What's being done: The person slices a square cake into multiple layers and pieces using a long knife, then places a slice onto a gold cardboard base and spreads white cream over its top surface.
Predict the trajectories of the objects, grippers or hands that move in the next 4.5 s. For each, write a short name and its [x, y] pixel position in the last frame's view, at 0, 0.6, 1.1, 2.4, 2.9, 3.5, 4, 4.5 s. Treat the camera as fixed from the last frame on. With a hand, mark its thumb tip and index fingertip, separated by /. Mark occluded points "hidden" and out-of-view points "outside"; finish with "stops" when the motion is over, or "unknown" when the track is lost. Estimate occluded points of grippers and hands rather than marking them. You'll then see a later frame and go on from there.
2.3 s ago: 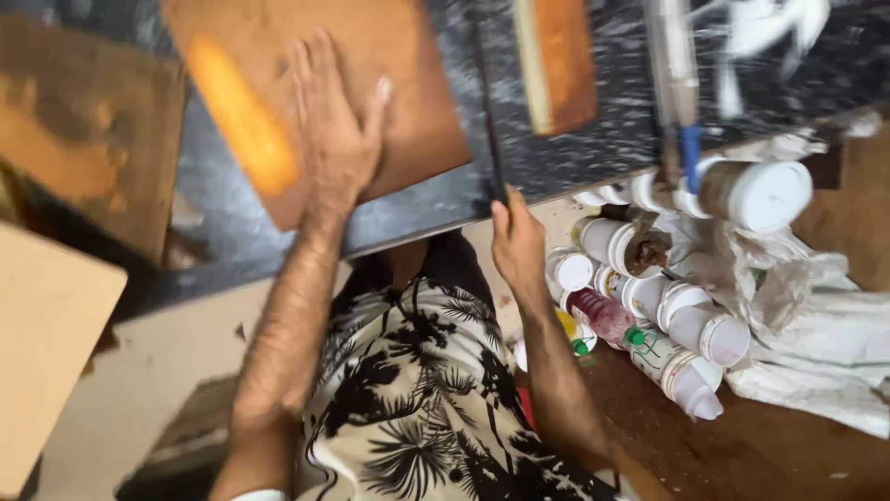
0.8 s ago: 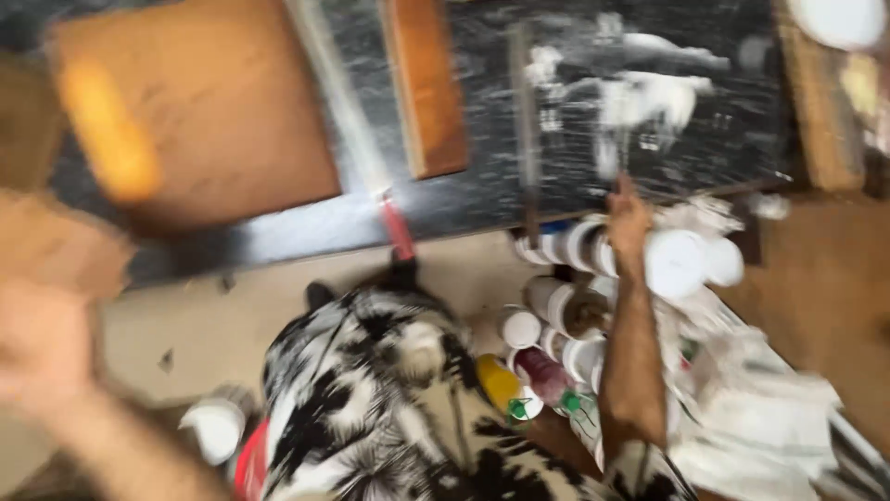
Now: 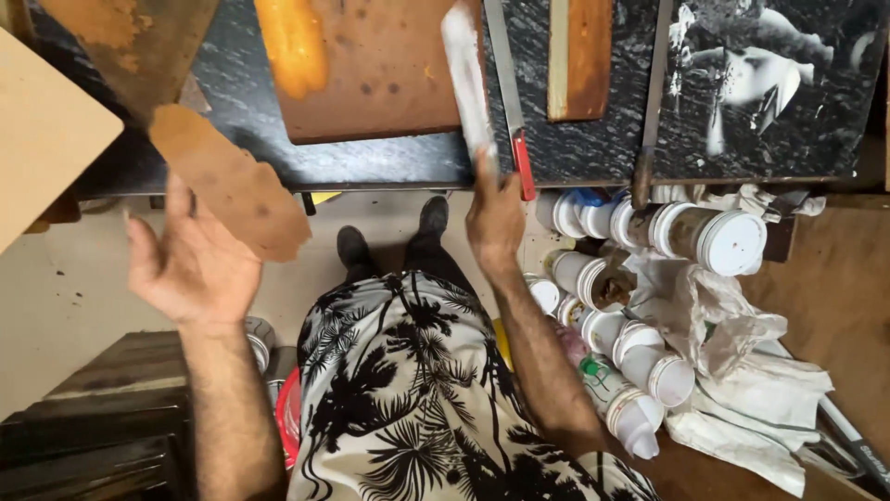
thin oblong cake slice: [229, 184] [217, 220] [229, 203] [298, 249] [414, 173] [483, 118] [493, 34] [495, 25]
blue-handled palette knife: [474, 111] [509, 36] [468, 136] [722, 46] stops
left hand: [124, 221]/[184, 156] [111, 270]/[170, 172] [124, 251]/[179, 172] [232, 325]/[245, 233] [359, 222]/[352, 151] [460, 95]/[444, 40] [478, 1]/outside [472, 99]/[491, 76]
right hand: [486, 189]/[485, 147] [507, 118]/[506, 72] [496, 203]/[482, 166] [525, 107]/[501, 119] [492, 172]/[465, 141] [509, 138]/[508, 119] [520, 88]/[521, 77] [507, 4]/outside

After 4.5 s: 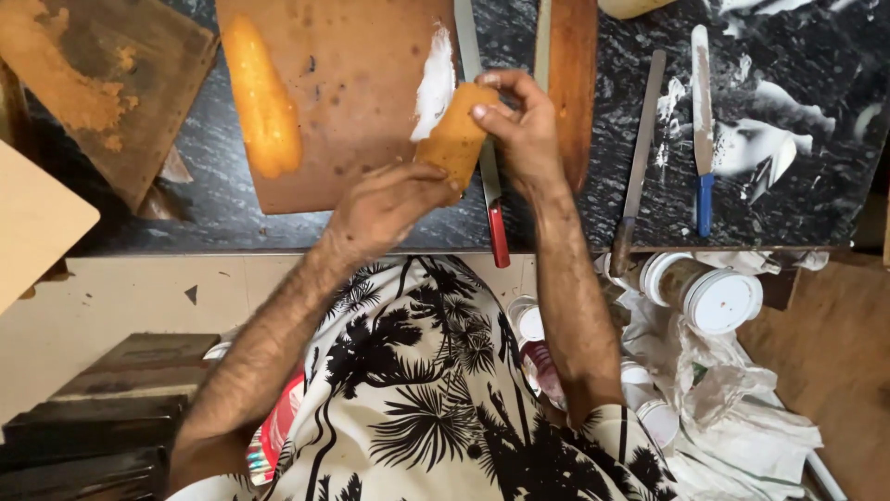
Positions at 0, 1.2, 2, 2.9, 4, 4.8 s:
thin oblong cake slice: [453, 139] [434, 111] [435, 90] [435, 119] stops
long cake strip: [569, 77] [569, 77] [569, 77] [569, 77] [558, 88] [546, 108]
square gold cake board: [39, 223] [39, 223] [39, 223] outside hidden [192, 117]
left hand: [431, 203]/[447, 187] [472, 220]/[438, 111] [378, 222]/[298, 143] outside unknown
right hand: [475, 103]/[478, 76] [531, 163]/[539, 144] [392, 150]/[428, 84] [258, 134]/[292, 51] [576, 104]/[595, 91] [554, 105]/[547, 92]

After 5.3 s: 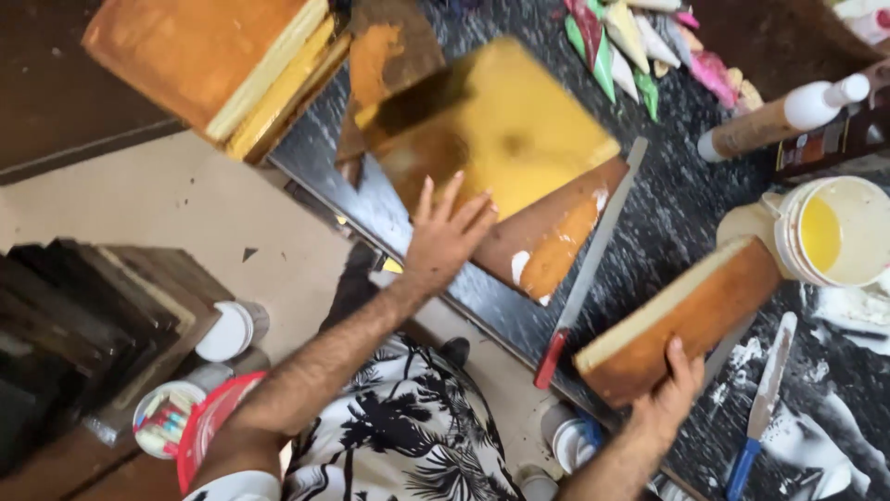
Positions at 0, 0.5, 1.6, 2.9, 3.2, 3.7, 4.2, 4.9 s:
long cake strip: [677, 320] [590, 291] outside outside outside stops
square gold cake board: [487, 136] [466, 133] [466, 133] [466, 133] [466, 133] [489, 152] [496, 162] [508, 156]
gold cake board with brown backing sheet: hidden outside [199, 34] [204, 27] [204, 27] [198, 11] [207, 30] [207, 30]
brown baking paper sheet: [389, 58] [389, 58] [389, 58] [389, 58] [389, 58] [389, 58] [392, 55] [317, 67]
left hand: [482, 236]/[497, 204] outside [102, 59]/[122, 59] outside outside outside [369, 103]/[362, 89] [252, 25]/[276, 21]
right hand: [675, 341]/[687, 321] [580, 309]/[566, 276] outside outside outside [478, 180]/[492, 179] [457, 252]/[485, 262] [468, 200]/[516, 189]

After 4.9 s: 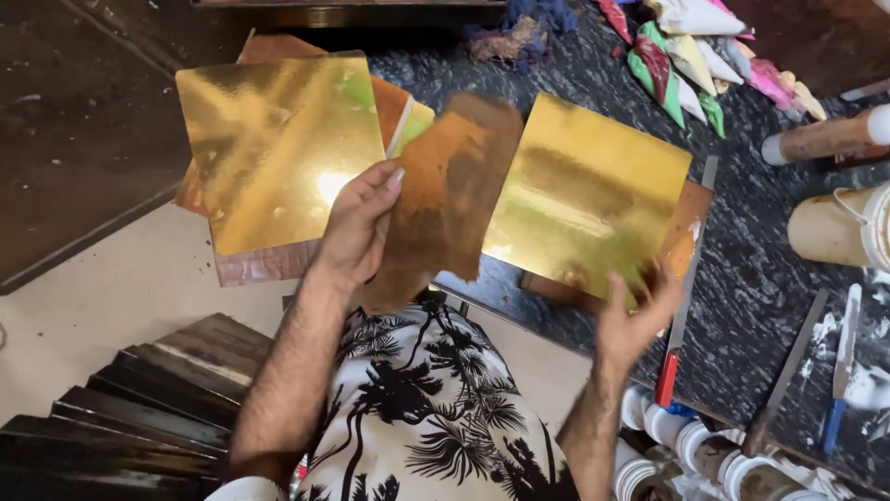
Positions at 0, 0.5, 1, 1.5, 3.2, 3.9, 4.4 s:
square gold cake board: [587, 198] [577, 212] [577, 212] [577, 212] [577, 212] [516, 204] [284, 182]
brown baking paper sheet: [445, 192] [529, 200] [553, 217] [726, 150] hidden hidden hidden
left hand: [397, 182]/[409, 165] [368, 181]/[452, 187] [473, 181]/[535, 186] [418, 161]/[440, 106] [275, 68]/[253, 31] [452, 288]/[447, 270] [289, 287]/[266, 278]
right hand: [608, 282]/[658, 269] [564, 223]/[569, 207] [613, 241]/[593, 230] [845, 175]/[827, 173] [639, 311]/[655, 310] [640, 321]/[631, 310] [665, 363]/[687, 352]

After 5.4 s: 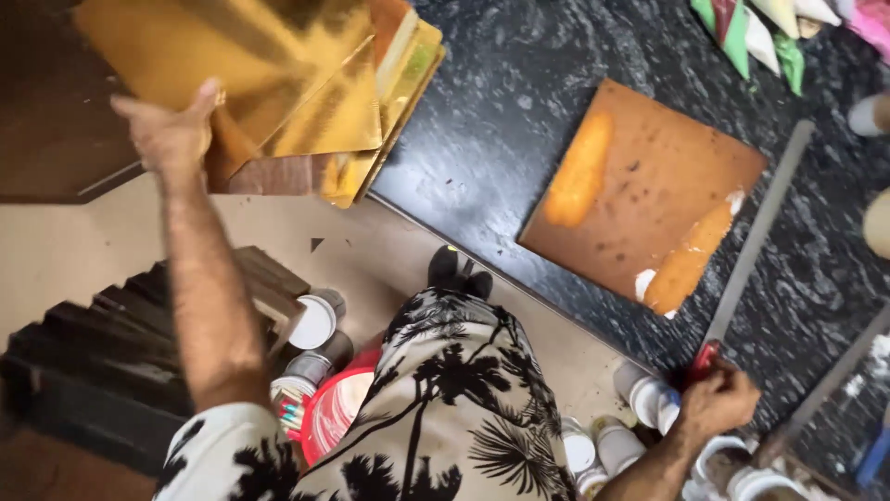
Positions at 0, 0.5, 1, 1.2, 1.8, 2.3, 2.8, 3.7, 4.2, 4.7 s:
long red-handled knife: [751, 250] outside outside outside outside outside outside outside outside [810, 312]
blue-handled palette knife: [873, 456] [873, 456] outside outside outside [799, 375] [887, 425] outside outside [878, 468]
square gold cake board: [229, 56] [394, 158] [561, 262] [631, 289] [707, 305] [700, 300] [730, 302] [741, 285] [726, 265] [427, 226]
right hand: [720, 376]/[722, 366] [744, 404]/[756, 413] [868, 457]/outside [881, 487]/outside outside/[829, 494] [780, 439]/[781, 403] [835, 489]/[865, 462] [881, 463]/outside outside [741, 345]/[732, 324]

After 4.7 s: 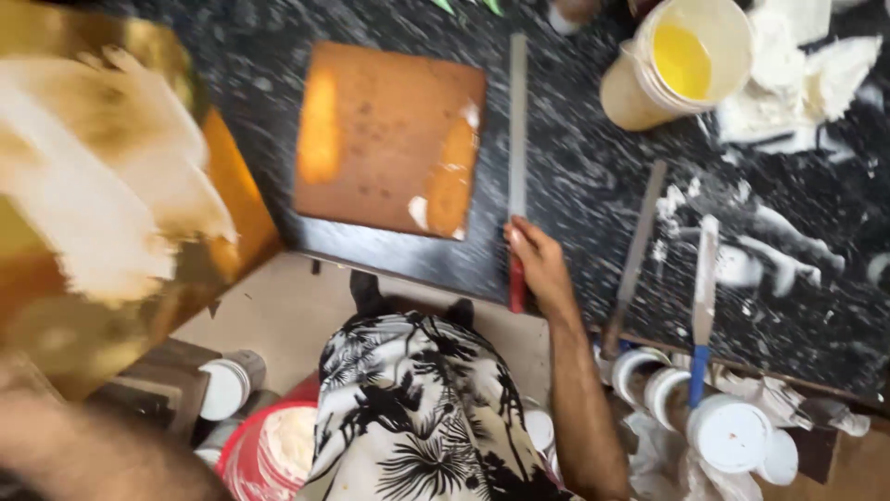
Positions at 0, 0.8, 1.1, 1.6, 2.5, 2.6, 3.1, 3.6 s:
square sponge cake: [389, 139] [378, 131] [471, 177] [469, 179] [369, 140] [366, 142] [369, 139] [381, 140]
thin oblong cake slice: [452, 177] [456, 161] [537, 213] [509, 212] hidden hidden hidden hidden
long red-handled knife: [517, 170] [468, 121] stops
square gold cake board: [118, 202] [158, 109] [244, 127] [282, 146] hidden hidden hidden hidden
left hand: outside [85, 79]/[102, 58] [182, 106]/[198, 75] [227, 121]/[237, 99] [305, 152]/[280, 124] [309, 151]/[278, 122] [385, 120]/[338, 63] [344, 73]/[308, 64]
right hand: [520, 232]/[517, 219] [419, 122]/[398, 130] [537, 185]/[522, 180] [516, 195]/[541, 185] [428, 174]/[461, 137] [425, 175]/[457, 138] [462, 266]/[467, 261] [459, 183]/[458, 180]

